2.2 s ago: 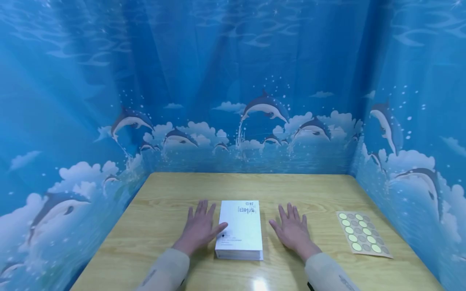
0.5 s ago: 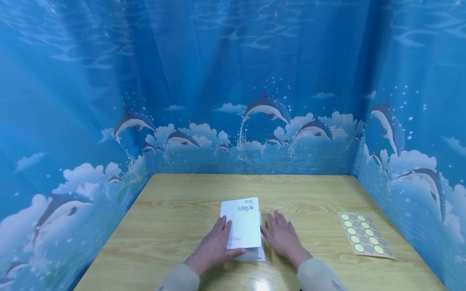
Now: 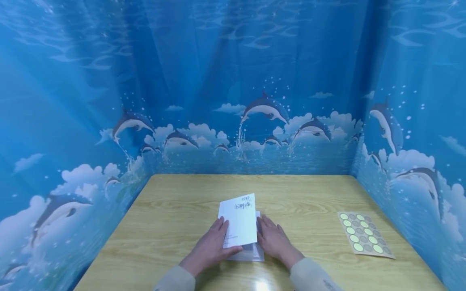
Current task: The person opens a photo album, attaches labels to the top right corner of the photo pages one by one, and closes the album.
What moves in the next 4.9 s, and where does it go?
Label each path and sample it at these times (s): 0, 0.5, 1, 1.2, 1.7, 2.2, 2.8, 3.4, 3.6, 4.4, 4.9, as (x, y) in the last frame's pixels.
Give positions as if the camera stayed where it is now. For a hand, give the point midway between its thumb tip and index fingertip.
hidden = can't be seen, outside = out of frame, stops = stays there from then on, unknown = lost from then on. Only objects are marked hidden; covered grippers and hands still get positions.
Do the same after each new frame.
white photo album: (242, 231) (239, 231) (238, 231) (237, 231) (229, 230) (224, 230) (225, 230) (230, 231) (232, 231) stops
left hand: (233, 235) (231, 231) (223, 227) (216, 225) (200, 226) (183, 224) (177, 236) (186, 245) (186, 247) (188, 249) (214, 232)

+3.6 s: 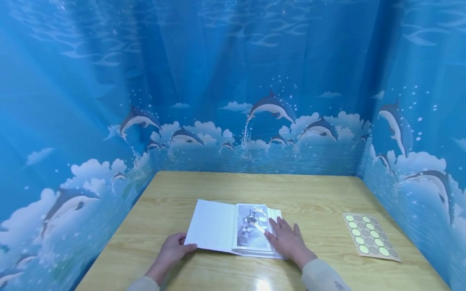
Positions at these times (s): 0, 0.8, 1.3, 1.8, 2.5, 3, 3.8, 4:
left hand: (191, 244) (192, 245) (218, 230) (240, 235) (243, 238) stops

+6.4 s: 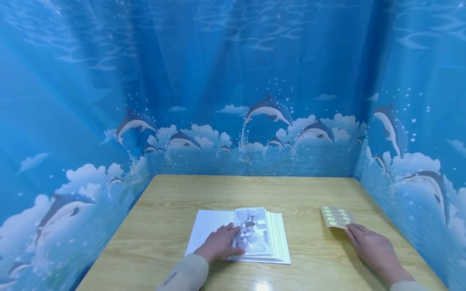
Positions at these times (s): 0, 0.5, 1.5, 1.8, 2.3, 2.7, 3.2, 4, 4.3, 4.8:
sheet of round yellow stickers: (338, 217) (315, 215) (300, 213) (283, 214) (270, 210) (271, 204) (273, 207) (275, 206) (270, 205) (265, 206)
left hand: (241, 240) (244, 234) (264, 220) (270, 214) (268, 213) (266, 208) (265, 212) (269, 220) (267, 219) (265, 218)
right hand: (346, 230) (325, 224) (311, 212) (296, 217) (285, 226) (292, 214) (286, 214) (289, 210) (289, 209) (273, 218)

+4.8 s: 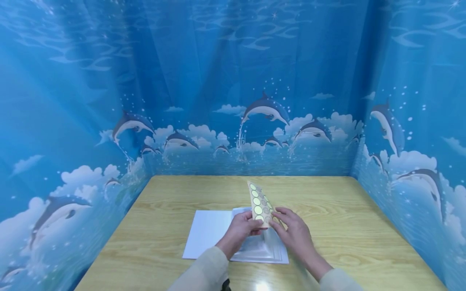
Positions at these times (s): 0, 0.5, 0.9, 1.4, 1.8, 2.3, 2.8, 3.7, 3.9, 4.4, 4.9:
sheet of round yellow stickers: (262, 206) (261, 208) (262, 211) (262, 211) (263, 211) (264, 212) (264, 211) (265, 212) (264, 212) (266, 214) (270, 218)
round yellow sticker: hidden hidden hidden hidden hidden hidden hidden hidden hidden (272, 222) (282, 218)
left hand: (263, 218) (264, 219) (264, 220) (265, 221) (264, 221) (267, 224) (266, 223) (266, 222) (266, 222) (266, 223) (262, 231)
right hand: (271, 218) (267, 222) (266, 223) (267, 223) (266, 224) (266, 224) (265, 224) (269, 224) (269, 224) (273, 224) (284, 220)

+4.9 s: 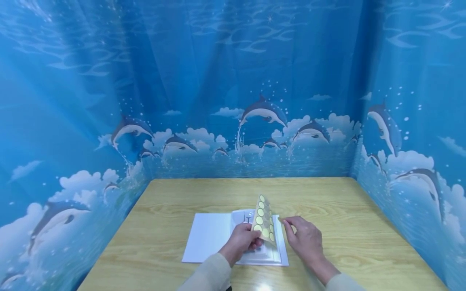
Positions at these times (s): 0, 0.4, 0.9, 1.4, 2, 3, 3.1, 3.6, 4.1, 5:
sheet of round yellow stickers: (265, 220) (274, 225) (290, 225) (306, 228) stops
round yellow sticker: (281, 220) (288, 219) (295, 217) (294, 215) (284, 215) (266, 213) (264, 212) (259, 212) (256, 211) (255, 215)
left hand: (261, 233) (267, 236) (285, 238) (281, 228) (248, 233) unknown
right hand: (283, 222) (289, 220) (296, 218) (297, 218) (286, 217) (267, 214) (266, 214) (261, 212) (258, 210) (257, 215)

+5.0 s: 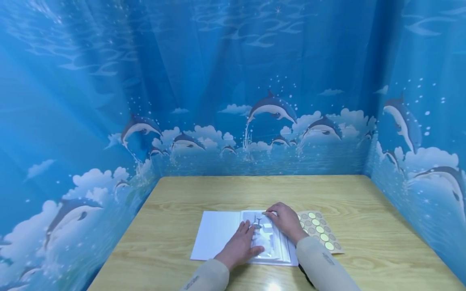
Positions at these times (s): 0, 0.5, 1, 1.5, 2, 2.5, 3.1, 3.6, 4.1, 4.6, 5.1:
right hand: (265, 213) (265, 215) (265, 214) (265, 213) (264, 214) (263, 215) (264, 214) (261, 215) (261, 214) (263, 222) (261, 226)

